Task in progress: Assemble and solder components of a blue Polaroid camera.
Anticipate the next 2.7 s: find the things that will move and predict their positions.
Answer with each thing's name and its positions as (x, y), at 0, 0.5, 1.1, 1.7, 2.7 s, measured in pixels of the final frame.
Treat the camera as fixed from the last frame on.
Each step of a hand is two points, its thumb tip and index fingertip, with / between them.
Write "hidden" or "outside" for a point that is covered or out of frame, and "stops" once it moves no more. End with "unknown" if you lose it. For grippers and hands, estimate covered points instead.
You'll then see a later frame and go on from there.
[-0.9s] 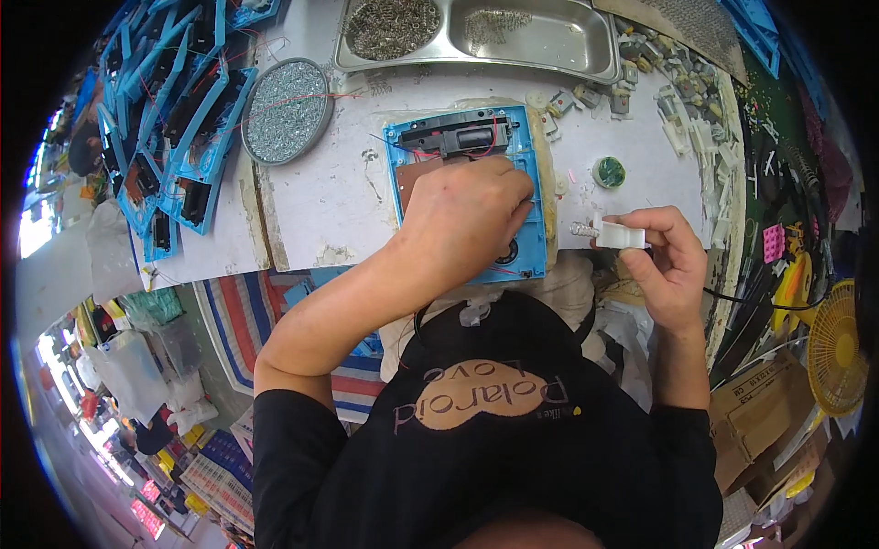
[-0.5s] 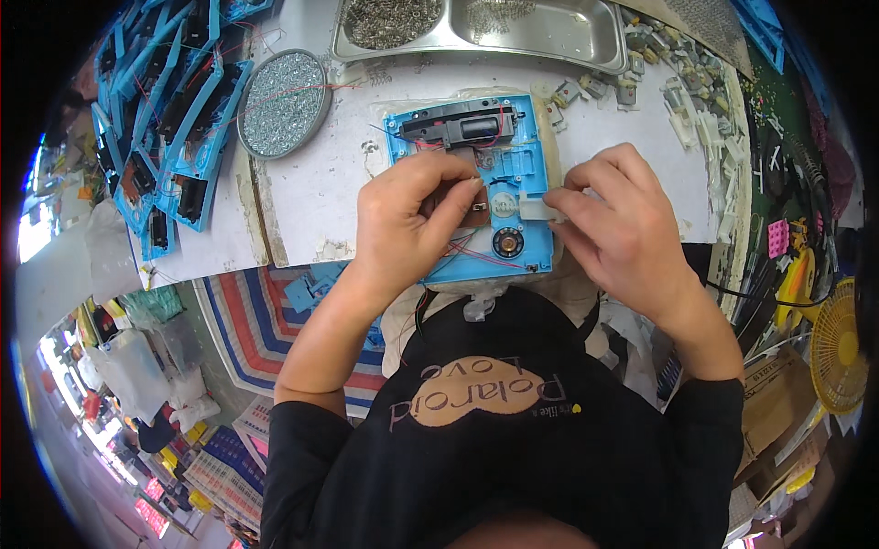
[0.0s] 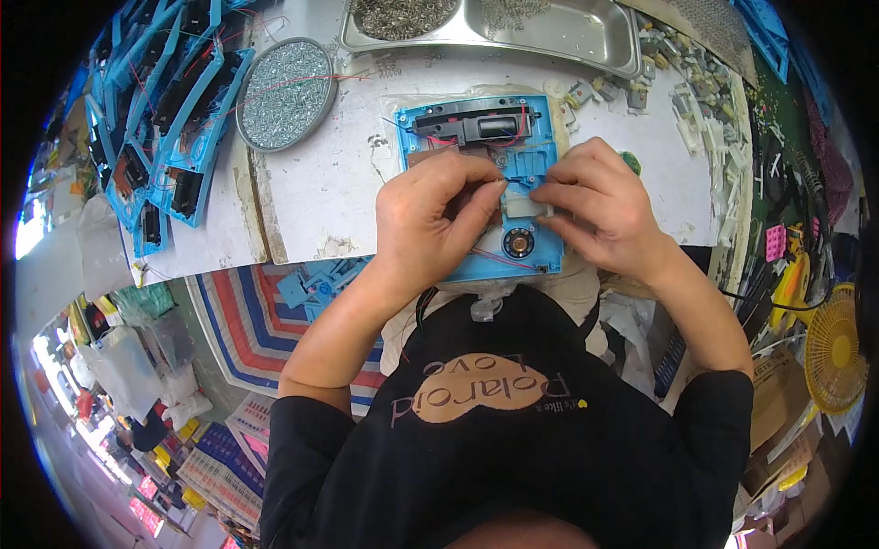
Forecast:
small silver motor: hidden hidden (658, 145) (679, 177) (640, 168)
left hand: (494, 187)/(490, 180) (473, 190)/(472, 186) (591, 181)/(592, 133) (660, 165)/(649, 158) (643, 103)/(655, 86)
right hand: (554, 220)/(548, 195) (709, 149)/(713, 126) (667, 163)/(676, 137) (653, 198)/(673, 140) (646, 187)/(636, 151)

